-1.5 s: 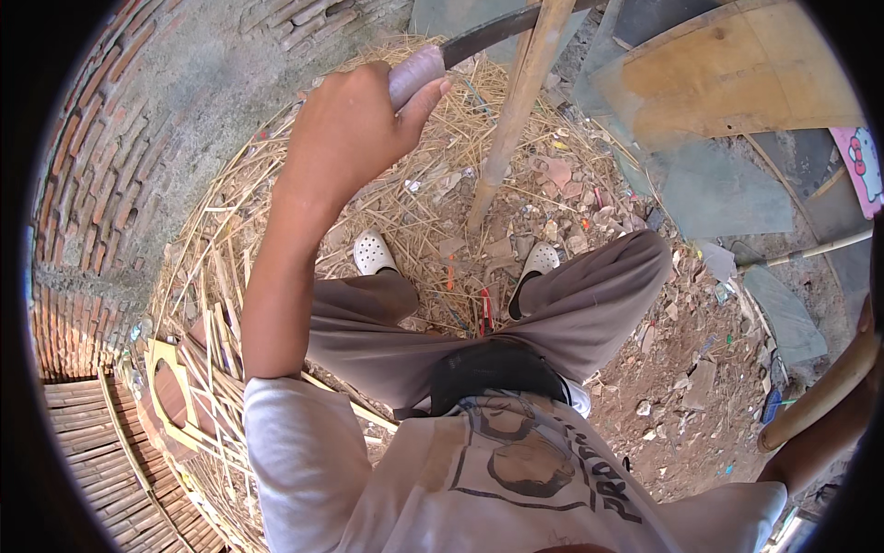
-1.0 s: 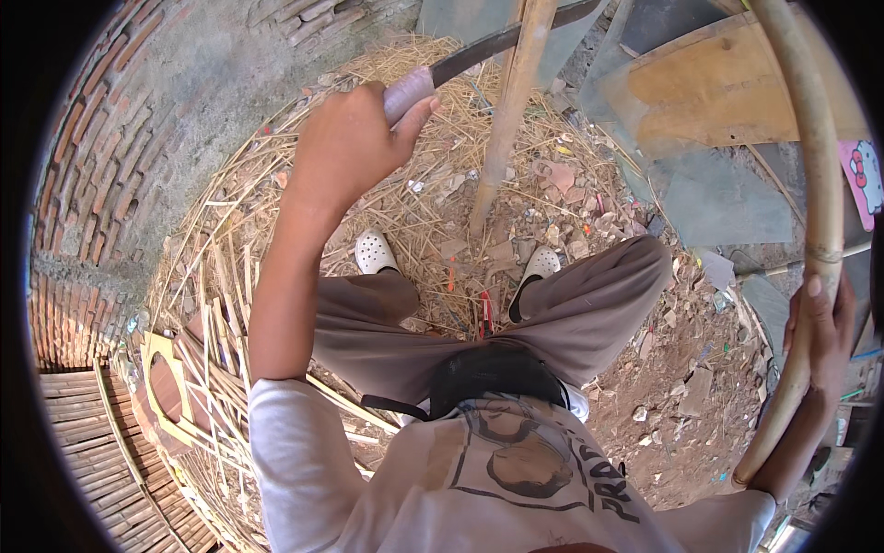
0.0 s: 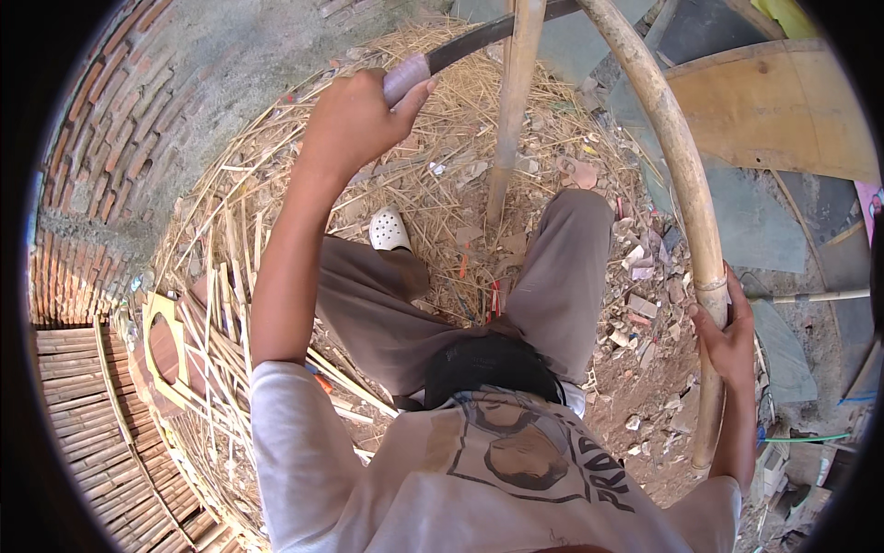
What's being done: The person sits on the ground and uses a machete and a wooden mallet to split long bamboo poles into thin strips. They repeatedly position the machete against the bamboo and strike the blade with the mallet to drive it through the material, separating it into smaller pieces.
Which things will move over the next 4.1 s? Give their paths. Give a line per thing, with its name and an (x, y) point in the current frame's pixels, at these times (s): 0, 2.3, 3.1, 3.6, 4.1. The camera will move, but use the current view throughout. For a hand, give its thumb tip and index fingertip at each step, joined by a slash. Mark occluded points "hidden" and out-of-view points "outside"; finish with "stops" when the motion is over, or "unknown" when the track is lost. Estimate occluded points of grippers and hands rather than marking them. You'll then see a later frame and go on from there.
machete with lilac-wrapped handle: (470, 43) (469, 36) (481, 45) (476, 73) (488, 98)
round wooden stick mallet: (691, 187) (627, 197) (857, 246) (776, 187) (662, 196)
left hand: (428, 89)/(384, 103) (436, 74)/(395, 89) (436, 83)/(404, 92) (434, 112)/(400, 115) (427, 137)/(396, 136)
right hand: (708, 303)/(734, 256) (630, 342)/(627, 299) (792, 320)/(801, 294) (760, 317)/(764, 292) (685, 334)/(687, 303)

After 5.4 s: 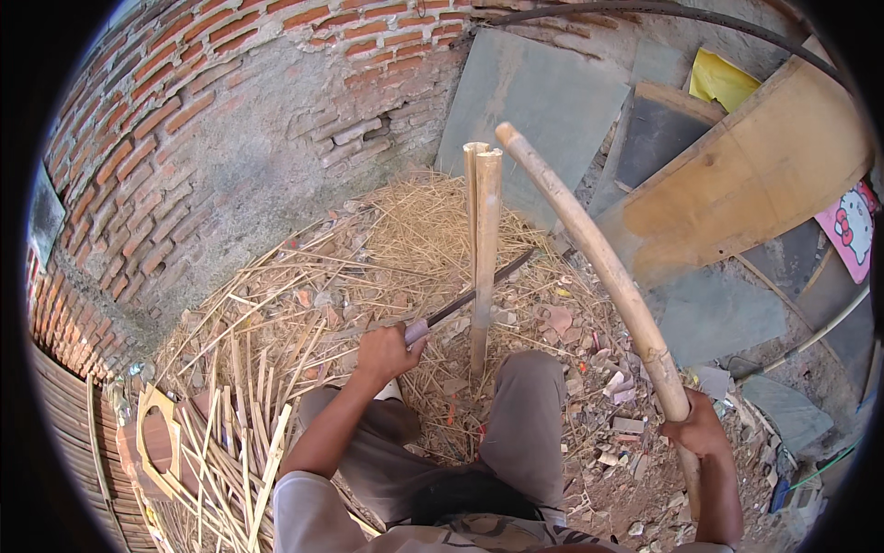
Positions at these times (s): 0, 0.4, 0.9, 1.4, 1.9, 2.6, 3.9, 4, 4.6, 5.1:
machete with lilac-wrapped handle: (459, 301) (464, 314) (462, 316) (450, 306) (468, 313) (476, 317) (467, 308) (465, 303) (469, 297) (487, 295)
round wooden stick mallet: (624, 293) (594, 348) (749, 232) (786, 241) (648, 288) (780, 288) (757, 314) (605, 348) (672, 296) (769, 320)
bamboo pole section: (485, 256) (485, 256) (485, 256) (463, 250) (500, 258) (512, 257) (491, 258) (491, 258) (491, 258) (512, 250)
left hand: (424, 341)/(401, 336) (428, 350)/(405, 345) (421, 356)/(397, 350) (418, 346)/(396, 344) (435, 344)/(411, 340) (446, 348)/(423, 344) (437, 339)/(414, 334) (434, 329)/(410, 324) (440, 323)/(415, 317) (464, 327)/(443, 327)
right hand: (665, 427)/(667, 405) (630, 438)/(636, 425) (669, 401)/(675, 391) (706, 380)/(714, 369) (665, 414)/(669, 397) (711, 366)/(717, 356) (679, 378)/(687, 370) (611, 432)/(622, 421) (628, 403)/(634, 396) (721, 338)/(730, 328)

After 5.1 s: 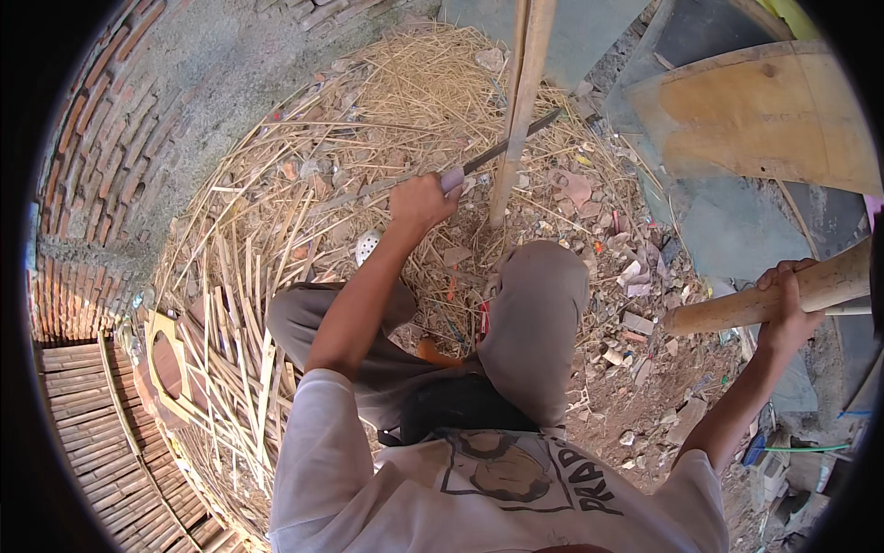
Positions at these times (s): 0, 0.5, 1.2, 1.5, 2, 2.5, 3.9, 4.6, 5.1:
machete with lilac-wrapped handle: (490, 153) (497, 164) (501, 181) (496, 206) (499, 208) (518, 215) (497, 224) (416, 208) (416, 208)
round wooden stick mallet: (829, 283) (831, 254) (649, 303) (596, 411) (615, 279) stops
bamboo pole section: (524, 100) (543, 105) (547, 115) (532, 123) (514, 107) (549, 109) (539, 122) (519, 111) (508, 107)
left hand: (461, 191)/(436, 191) (465, 200)/(439, 196) (490, 213)/(466, 213) (486, 246)/(467, 240) (500, 257)/(480, 254) (488, 168)/(451, 118) outside outside outside
right hand: (773, 275)/(783, 266) (766, 279)/(772, 272) (617, 378)/(626, 373) (580, 424)/(595, 423) (634, 279)/(643, 267) (488, 252)/(491, 262) (467, 271)/(473, 263) (516, 21)/outside (496, 8)/outside

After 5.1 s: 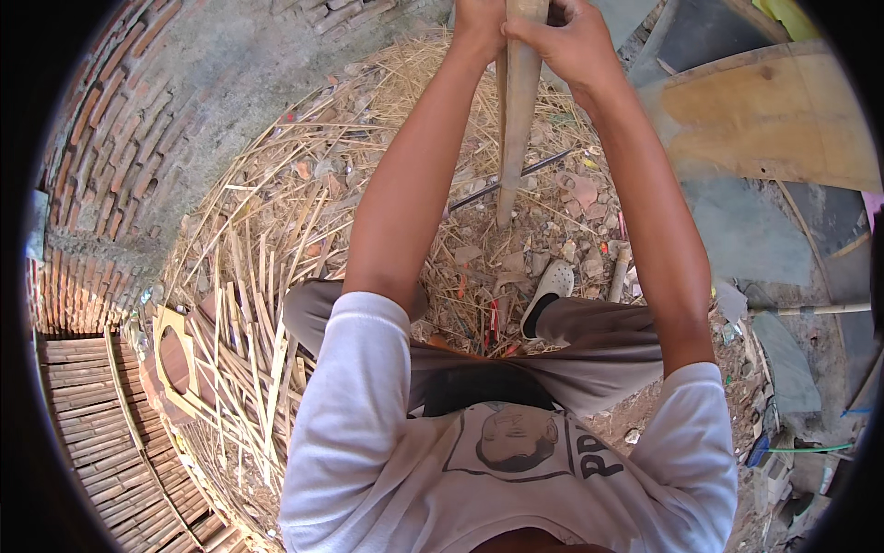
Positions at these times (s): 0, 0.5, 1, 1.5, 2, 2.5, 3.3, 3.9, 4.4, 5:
bamboo pole section: (518, 111) (535, 117) (536, 118) (535, 118) (457, 92) (450, 113) (365, 147) (344, 168) (315, 197) (311, 204)
split bamboo half: hidden hidden hidden hidden (633, 255) (740, 254) (683, 270) (655, 266) stops
left hand: outside outside outside outside outside outside (293, 17)/(326, 45) (230, 77)/(273, 90) (178, 140)/(227, 141) (172, 160)/(220, 155)
right hand: (508, 20)/(514, 1) outside outside outside (753, 235)/(756, 255) unknown

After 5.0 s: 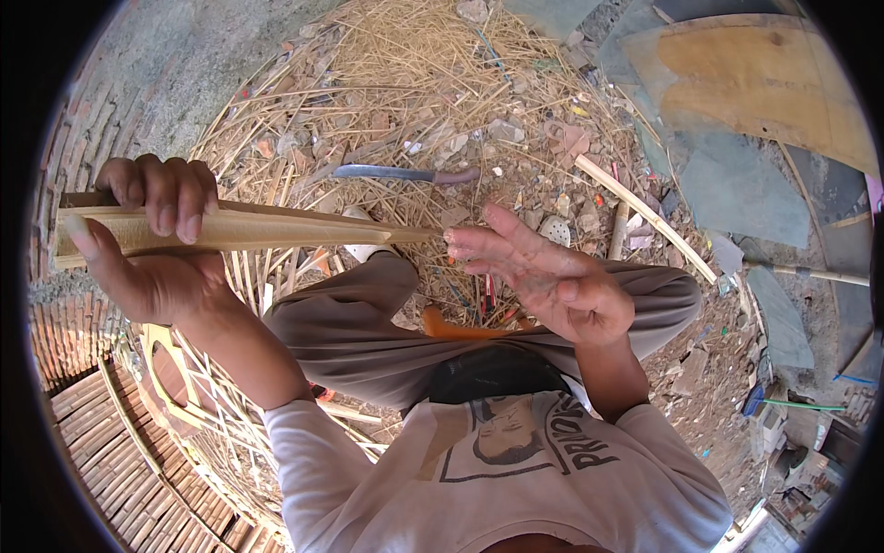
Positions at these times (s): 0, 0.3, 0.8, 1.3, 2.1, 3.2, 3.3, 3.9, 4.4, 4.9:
machete with lilac-wrapped handle: (407, 174) (407, 174) (407, 174) (407, 174) (407, 174) (525, 153) (548, 134) (794, 254) (782, 264) (767, 242)
bamboo pole section: (262, 228) (264, 232) (268, 230) (269, 229) (277, 247) (293, 42) (336, 20) (593, 116) (603, 133) (600, 132)
left hand: (73, 239)/(129, 198) (76, 249)/(134, 199) (81, 248)/(133, 202) (92, 269)/(132, 209) (102, 379)/(118, 313) unknown
right hand: (570, 295)/(481, 210) (584, 279)/(499, 217) (571, 278)/(475, 229) (540, 290)/(467, 242) (474, 227)/(486, 228) (547, 204)/(553, 214) (566, 205)/(570, 216) (657, 353)/(645, 333) (645, 366)/(637, 344) (638, 360)/(635, 331)

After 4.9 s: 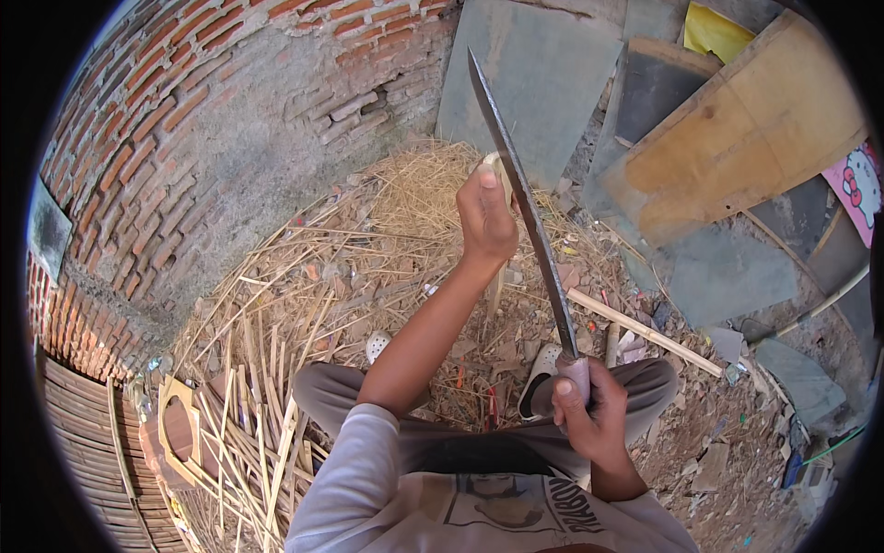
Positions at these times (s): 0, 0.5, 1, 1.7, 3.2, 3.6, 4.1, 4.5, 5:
machete with lilac-wrapped handle: (541, 242) (536, 230) (499, 239) (489, 237) (430, 222) (364, 230) (362, 230) (393, 225) (409, 217)
round wooden stick mallet: (612, 346) (612, 346) (612, 346) (612, 346) (612, 346) (611, 335) (617, 319) (607, 310) (607, 310)
bamboo pole section: (499, 238) (499, 224) (477, 209) (481, 211) (479, 198) (463, 205) (448, 200) (457, 193) (468, 195)
left hand: (481, 174)/(518, 178) (464, 204)/(456, 169) (480, 320)/(469, 272) (445, 167)/(491, 188) (390, 334)/(428, 370) (342, 331)/(382, 361) (333, 314)/(375, 348) (350, 318)/(387, 352) (360, 325)/(401, 369)
right hand: (558, 383)/(560, 369) (539, 356)/(541, 353) (503, 335)/(506, 305) (491, 345)/(481, 328) (672, 367)/(680, 361) (576, 430)/(586, 430) (592, 426)/(601, 426) (608, 269)/(615, 237) (442, 189)/(449, 181)

